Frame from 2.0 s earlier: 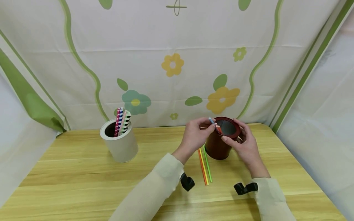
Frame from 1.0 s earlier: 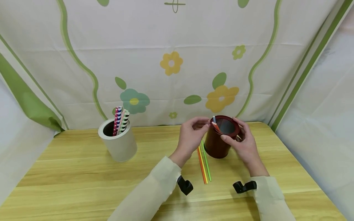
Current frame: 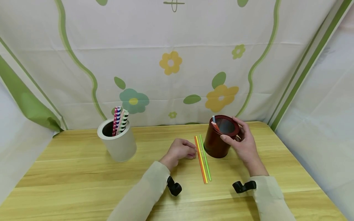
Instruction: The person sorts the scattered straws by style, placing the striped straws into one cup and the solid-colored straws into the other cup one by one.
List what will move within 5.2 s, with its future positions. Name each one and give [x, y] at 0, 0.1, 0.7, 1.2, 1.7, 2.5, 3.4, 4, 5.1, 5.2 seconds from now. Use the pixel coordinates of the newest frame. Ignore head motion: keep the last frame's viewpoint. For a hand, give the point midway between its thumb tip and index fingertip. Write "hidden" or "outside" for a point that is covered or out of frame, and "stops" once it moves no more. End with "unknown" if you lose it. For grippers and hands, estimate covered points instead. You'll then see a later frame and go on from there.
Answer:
orange straw: [200, 160] [200, 160] [199, 159] [195, 159] [195, 158] [189, 147] [188, 105] [202, 109] [210, 121] [209, 121]
left hand: [197, 151] [197, 151] [199, 151] [196, 151] [196, 149] [188, 135] [184, 100] [200, 105] [213, 124] [214, 125]

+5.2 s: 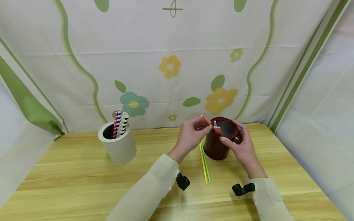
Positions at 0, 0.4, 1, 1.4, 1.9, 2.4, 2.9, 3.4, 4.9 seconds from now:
left hand: [213, 127] [213, 127] [213, 128] [213, 128] [212, 128] [200, 132] [199, 148] [201, 152] [200, 151]

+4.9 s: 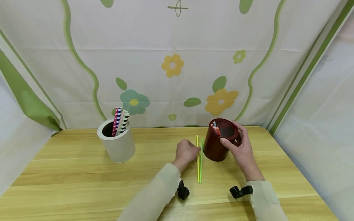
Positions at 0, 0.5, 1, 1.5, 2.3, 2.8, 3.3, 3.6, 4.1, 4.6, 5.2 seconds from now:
yellow straw: [198, 158] [198, 156] [195, 156] [189, 144] [185, 119] [192, 108] [208, 116] [212, 119] stops
left hand: [200, 151] [197, 149] [194, 149] [187, 137] [181, 114] [188, 104] [209, 113] [214, 120] [214, 122] [213, 120] [204, 128]

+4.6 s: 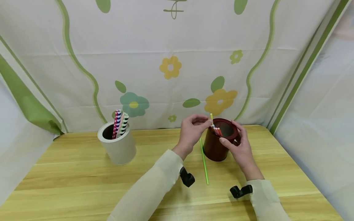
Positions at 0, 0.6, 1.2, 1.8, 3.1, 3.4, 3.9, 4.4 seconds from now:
left hand: [211, 120] [203, 128] [200, 149] [201, 153] stops

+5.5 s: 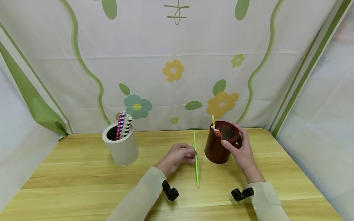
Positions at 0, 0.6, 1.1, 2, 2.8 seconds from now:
green straw: [196, 158] [194, 145] [193, 132] [191, 110] [208, 123]
left hand: [196, 154] [193, 140] [193, 129] [189, 106] [207, 120]

